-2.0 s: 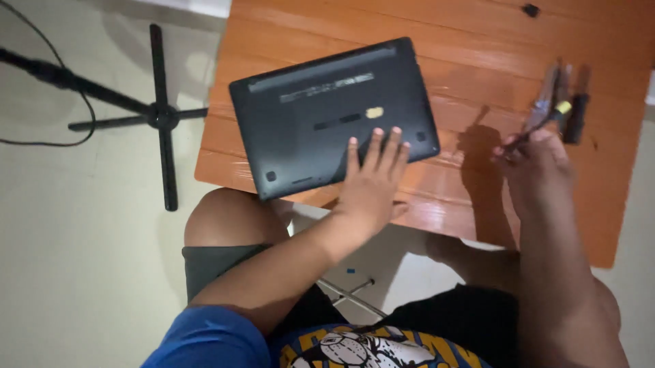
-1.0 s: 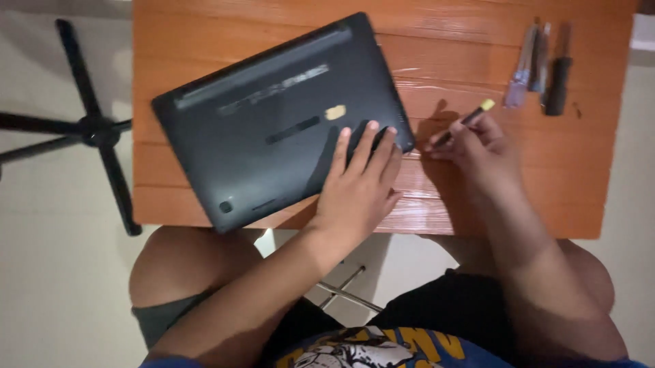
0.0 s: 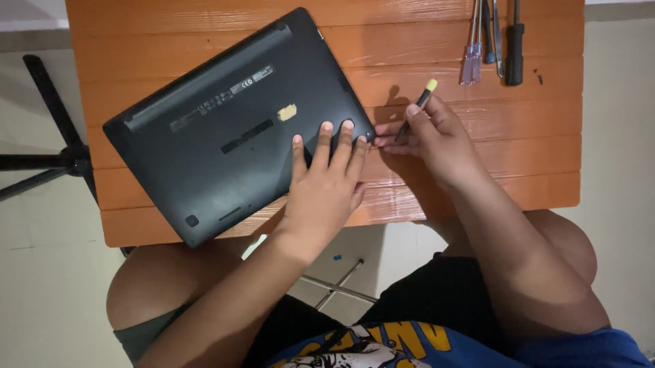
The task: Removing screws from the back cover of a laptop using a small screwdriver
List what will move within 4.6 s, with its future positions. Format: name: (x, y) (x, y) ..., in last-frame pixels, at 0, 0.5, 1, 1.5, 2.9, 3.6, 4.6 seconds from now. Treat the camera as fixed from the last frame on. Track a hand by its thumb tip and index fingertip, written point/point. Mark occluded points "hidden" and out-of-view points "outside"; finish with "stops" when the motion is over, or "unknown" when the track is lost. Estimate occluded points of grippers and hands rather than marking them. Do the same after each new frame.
small black screwdriver with yellow cap: (414, 112) (407, 115) (410, 109) (406, 109) (393, 127) (391, 132) (377, 154)
left hand: (362, 185)/(362, 141) (366, 183)/(361, 136) (365, 184)/(364, 141) (365, 184)/(364, 140) (364, 184)/(363, 140) (364, 185)/(363, 140) (381, 167)/(383, 153)
right hand: (411, 107)/(410, 112) (404, 111)/(402, 115) (409, 108)/(412, 95) (404, 108)/(408, 98) (382, 130)/(387, 120) (381, 135)/(381, 129) (359, 156)/(376, 140)

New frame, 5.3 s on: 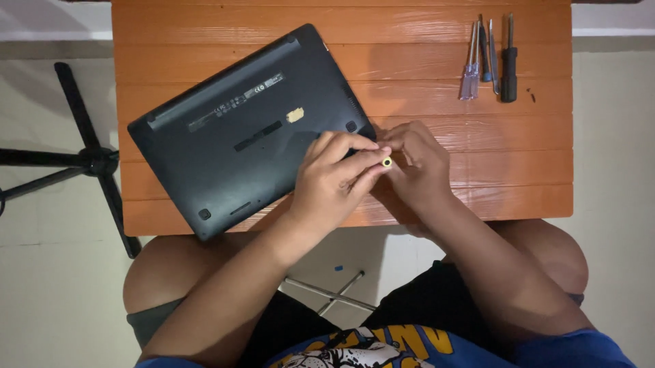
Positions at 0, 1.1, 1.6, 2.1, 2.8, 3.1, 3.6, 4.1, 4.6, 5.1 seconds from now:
black laptop: (253, 132) (255, 133) (260, 154) (274, 164) stops
small black screwdriver with yellow cap: (382, 156) (397, 129) (398, 131) (393, 137) (397, 137) (396, 136) stops
left hand: (385, 165)/(387, 155) (339, 156)/(316, 102) (345, 169)/(314, 116) (400, 160)/(405, 119) (404, 144)/(413, 132) (390, 141)/(395, 142) (388, 144)/(392, 137) (395, 142)/(392, 138) (398, 148)/(405, 147) (380, 143)/(388, 145)
right hand: (371, 151)/(382, 148) (389, 130)/(387, 121) (388, 136)/(389, 128) (386, 139)/(386, 132) (409, 136)/(410, 125) (406, 138)/(411, 133) (400, 139)/(407, 133) (401, 142)/(406, 137) (400, 143)/(403, 137) (403, 138)/(408, 135)

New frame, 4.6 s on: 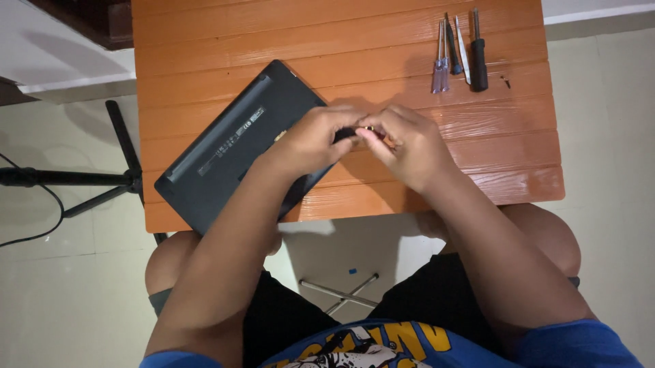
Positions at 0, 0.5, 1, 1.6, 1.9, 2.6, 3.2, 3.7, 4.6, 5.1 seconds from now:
small black screwdriver with yellow cap: (357, 131) (359, 128) (357, 130) (356, 132) (360, 133) (361, 131) (359, 128) (360, 129) (408, 86) (410, 85)
left hand: (363, 138)/(370, 136) (353, 136)/(361, 137) (364, 139)/(356, 131) (362, 139)/(354, 131) (363, 138)/(354, 134) (355, 138)/(358, 141) (363, 132)/(358, 130) (361, 140)/(355, 133) (345, 145)/(351, 129) (350, 130)/(363, 118)
right hand: (362, 132)/(363, 126) (364, 127)/(368, 124) (360, 137)/(365, 126) (365, 141)/(367, 125) (364, 137)/(366, 130) (364, 132)/(368, 128) (364, 131)/(368, 125) (363, 132)/(365, 126) (431, 72)/(433, 80) (433, 72)/(437, 78)

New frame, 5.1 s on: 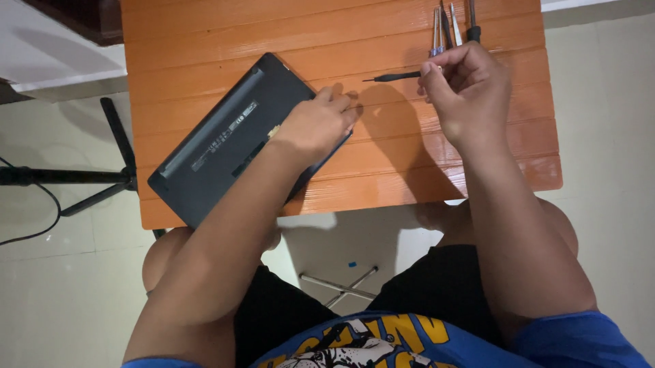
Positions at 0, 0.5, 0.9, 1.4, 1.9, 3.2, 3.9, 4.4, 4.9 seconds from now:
small black screwdriver with yellow cap: (403, 76) (402, 76) (381, 111) (369, 120) (366, 121) (359, 123) (352, 118) stops
left hand: (345, 123)/(358, 111) (335, 124)/(356, 111) (337, 144)/(333, 124) (339, 145)/(335, 127) (340, 144)/(335, 126) (354, 128)/(358, 122) (349, 127)/(354, 125) (350, 130)/(360, 120) (348, 126)/(353, 120)
right hand: (426, 62)/(430, 68) (426, 62)/(431, 71) (397, 100)/(404, 107) (378, 116)/(382, 112) (376, 114)/(378, 111) (364, 125)/(368, 116) (357, 119)/(357, 113) stops

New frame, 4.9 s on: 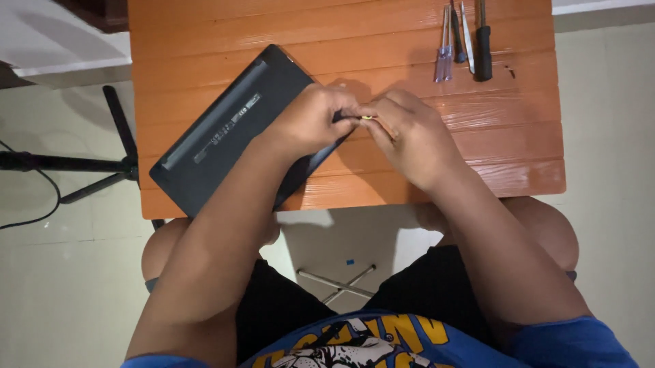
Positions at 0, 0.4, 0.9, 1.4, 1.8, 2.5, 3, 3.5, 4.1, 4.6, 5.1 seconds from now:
black laptop: (252, 146) (252, 146) (252, 146) (250, 150) (251, 151) (241, 146) (235, 147) (241, 146) stops
small black screwdriver with yellow cap: (355, 119) (356, 118) (357, 119) (359, 117) (364, 116) (362, 115) (368, 109) (418, 93) (393, 98) (352, 124) (415, 96)
left hand: (353, 124)/(359, 118) (355, 123)/(357, 120) (352, 124)/(358, 117) (340, 137)/(339, 116) (341, 139)/(340, 118) (342, 136)/(340, 115) (342, 136)/(339, 115) (344, 136)/(348, 126) (344, 137)/(336, 105) (341, 148)/(333, 105) (345, 148)/(346, 122)
right hand: (364, 120)/(363, 114) (367, 121)/(367, 115) (365, 121)/(365, 115) (365, 120)/(364, 112) (366, 115)/(363, 97) (352, 117)/(354, 111) (366, 112)/(374, 76) (419, 83)/(413, 101) (395, 87)/(384, 108) (347, 129)/(349, 118) (398, 96)/(393, 109)

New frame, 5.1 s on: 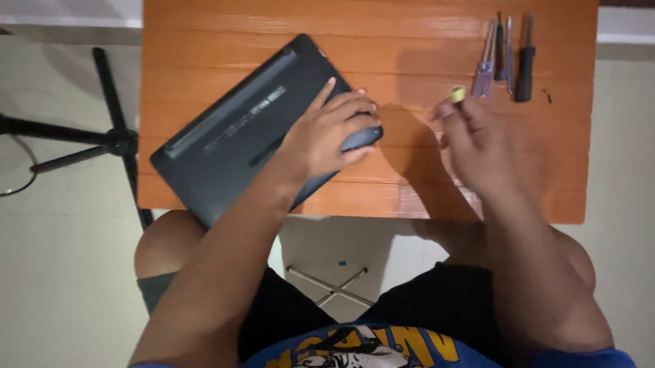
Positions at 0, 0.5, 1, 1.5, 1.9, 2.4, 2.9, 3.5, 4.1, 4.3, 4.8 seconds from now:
black laptop: (268, 140) (271, 139) (271, 140) (271, 142) (270, 142) (271, 142) (271, 142) (276, 143) (283, 141) (283, 141) (274, 139)
small black screwdriver with yellow cap: (461, 110) (463, 107) (462, 107) (424, 116) (411, 124) (408, 130) (405, 125) (389, 123) (388, 107) (418, 110) (402, 140)
left hand: (370, 152)/(374, 125) (375, 141)/(372, 130) (372, 137)/(378, 127) (378, 147)/(379, 114) (377, 146)/(378, 116) (376, 147)/(377, 115) (376, 147)/(377, 116) (386, 137)/(389, 123) (385, 119)/(383, 115) (409, 128)/(411, 119) (357, 143)/(360, 132)
right hand: (442, 107)/(434, 120) (449, 106)/(433, 116) (468, 93)/(436, 119) (420, 111)/(409, 114) (403, 128)/(397, 120) (396, 135)/(395, 128) (390, 130)/(389, 122) (400, 129)/(399, 112) (423, 115)/(424, 99) (412, 121)/(419, 100) (392, 137)/(392, 138)

